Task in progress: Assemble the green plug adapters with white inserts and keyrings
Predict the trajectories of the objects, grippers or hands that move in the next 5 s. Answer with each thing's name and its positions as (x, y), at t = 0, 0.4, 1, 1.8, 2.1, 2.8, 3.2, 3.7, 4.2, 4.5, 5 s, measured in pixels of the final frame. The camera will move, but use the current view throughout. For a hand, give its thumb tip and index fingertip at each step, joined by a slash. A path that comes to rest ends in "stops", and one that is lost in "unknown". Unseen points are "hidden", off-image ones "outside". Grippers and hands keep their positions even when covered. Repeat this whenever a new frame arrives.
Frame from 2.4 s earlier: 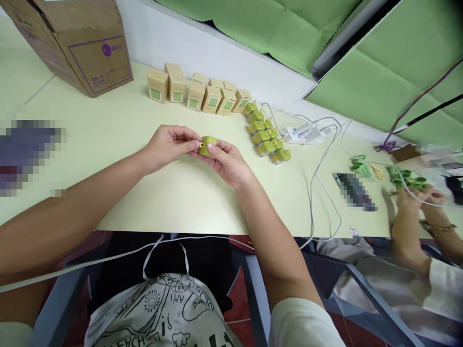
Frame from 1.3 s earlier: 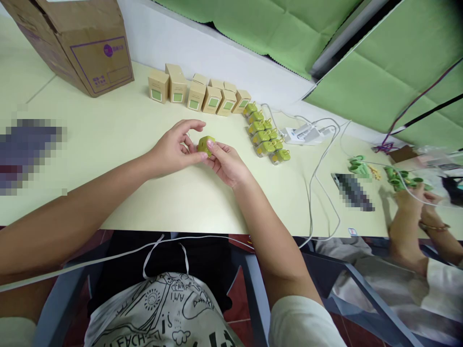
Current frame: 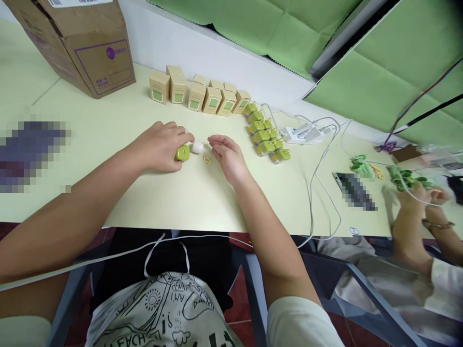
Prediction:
green plastic shell: (182, 153) (168, 147) (165, 145) (159, 142) stops
green plastic shell: (267, 146) (267, 146) (245, 143) (215, 139) (204, 142) (235, 137) (233, 137) (234, 137) (232, 137) (222, 137) (209, 146)
white rounded insert: hidden hidden hidden hidden hidden (228, 139) (226, 139) (226, 139) (224, 138) (215, 138) (200, 145)
clear plastic cover: (260, 150) (260, 150) (237, 148) (210, 145) (197, 146) (195, 163) (187, 159) (186, 152) (185, 141) (185, 141) hidden
left hand: (179, 161)/(191, 145) (162, 155)/(172, 140) (193, 151)/(192, 144) (208, 164)/(208, 133) (201, 154)/(203, 140) (194, 171)/(202, 162) (182, 165)/(195, 153) (181, 159)/(193, 147) (180, 147)/(194, 134) (200, 155)/(207, 127) (199, 153)/(213, 136)
right hand: (212, 147)/(211, 139) (213, 143)/(215, 138) (263, 141)/(267, 132) (225, 132)/(228, 137) (211, 134)/(216, 141) (237, 130)/(235, 132) (235, 130)/(233, 132) (234, 131)/(233, 132) (233, 129)/(232, 133) (220, 131)/(220, 133) (202, 141)/(207, 132)

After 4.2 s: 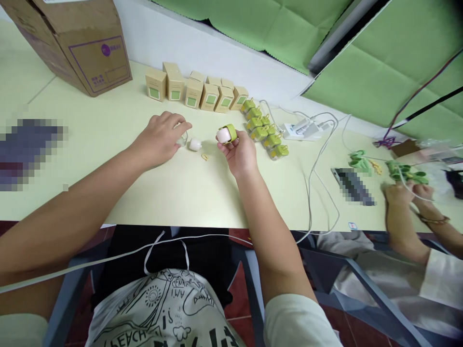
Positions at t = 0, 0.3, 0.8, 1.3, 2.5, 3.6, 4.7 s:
green plastic shell: (229, 133) (219, 133) (205, 142) (205, 140) (204, 150) (225, 132) (224, 133)
white rounded insert: (222, 135) (212, 135) (197, 142) (198, 138) (200, 143) (188, 131) (191, 151)
left hand: (178, 144)/(192, 131) (198, 152)/(204, 124) (196, 150)/(211, 133) (207, 142)/(204, 141) (210, 145)/(203, 145) (193, 140)/(193, 119) (187, 156)/(195, 148)
right hand: (231, 126)/(230, 130) (217, 128)/(218, 130) (198, 137)/(204, 129) (195, 150)/(196, 129) (193, 164)/(206, 140) (216, 131)/(223, 124) (214, 131)/(223, 125)

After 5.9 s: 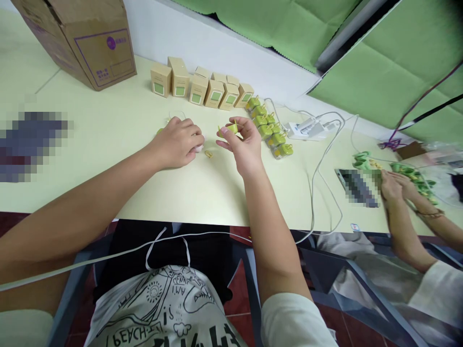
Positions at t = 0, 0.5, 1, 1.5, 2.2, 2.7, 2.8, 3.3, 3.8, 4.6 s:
green plastic shell: (231, 129) (230, 129) (229, 130) (211, 134) (208, 135) stops
left hand: (192, 147)/(196, 149) (189, 140)/(198, 145) (190, 141)/(198, 142) (203, 144)/(211, 129) (200, 145)/(197, 144) (197, 141)/(194, 146) (195, 141)/(196, 144) (192, 141)/(194, 147) (200, 142)/(209, 141) (209, 134)/(204, 145)
right hand: (219, 127)/(228, 122) (219, 127)/(227, 122) (217, 129)/(226, 124) (211, 134)/(219, 132) (191, 148)/(217, 143) (191, 144)/(213, 140) (190, 144)/(210, 138) (190, 144)/(205, 140) (193, 143)/(207, 136) (201, 138)/(201, 141)

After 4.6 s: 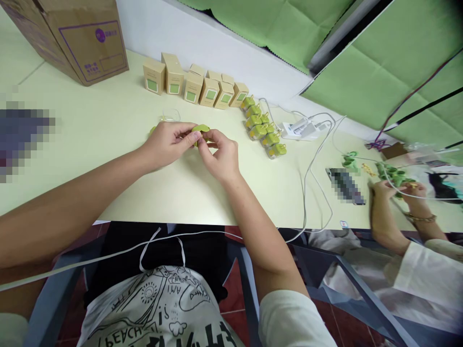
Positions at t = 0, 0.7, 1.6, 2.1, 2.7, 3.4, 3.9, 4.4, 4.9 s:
green plastic shell: (201, 131) (199, 134) (189, 132) (186, 147) (185, 158) (182, 149) stops
small gold keyring: hidden hidden (221, 122) (221, 122) (216, 128) (209, 142) (207, 146) stops
left hand: (204, 134)/(199, 144) (201, 133)/(204, 127) (194, 130)/(195, 130) (178, 150)/(189, 143) (182, 163)/(195, 146) (182, 155)/(188, 148) (181, 125)/(184, 121) (182, 125)/(187, 123) (179, 117)/(181, 117)
right hand: (196, 137)/(196, 140) (201, 134)/(198, 138) (224, 117)/(219, 127) (223, 115)/(219, 126) (212, 121)/(218, 133) (208, 143)/(211, 144) (220, 146)/(210, 143) (208, 150)/(202, 147) (217, 149)/(204, 143)

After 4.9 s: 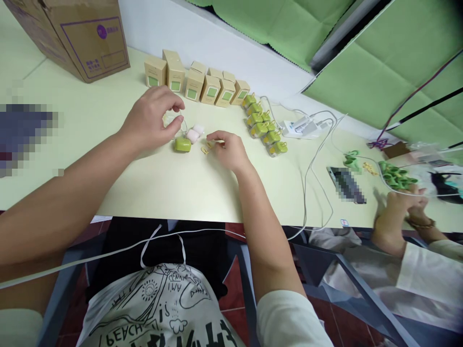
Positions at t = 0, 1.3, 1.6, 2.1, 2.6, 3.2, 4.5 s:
green plastic shell: (182, 145) (182, 145) (182, 145) (181, 146) (187, 143) (199, 131) (206, 136)
small gold keyring: (208, 143) (209, 144) (207, 144) (210, 137) (211, 129) hidden hidden
right hand: (218, 147)/(205, 141) (215, 137)/(222, 141) (207, 145)/(211, 149) (209, 135)/(214, 140) (206, 124)/(217, 132) (205, 138)/(210, 135) (199, 138)/(206, 141)

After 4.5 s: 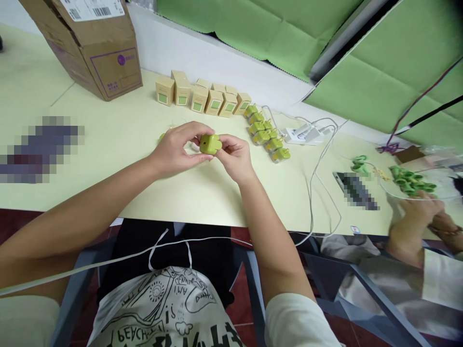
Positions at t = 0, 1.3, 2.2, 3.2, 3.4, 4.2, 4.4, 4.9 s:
left hand: (210, 156)/(214, 139) (212, 158)/(215, 139) (213, 158)/(207, 131) (210, 156)/(210, 133) (209, 156)/(210, 133) (210, 158)/(211, 135) (210, 157)/(211, 133) (211, 157)/(208, 132)

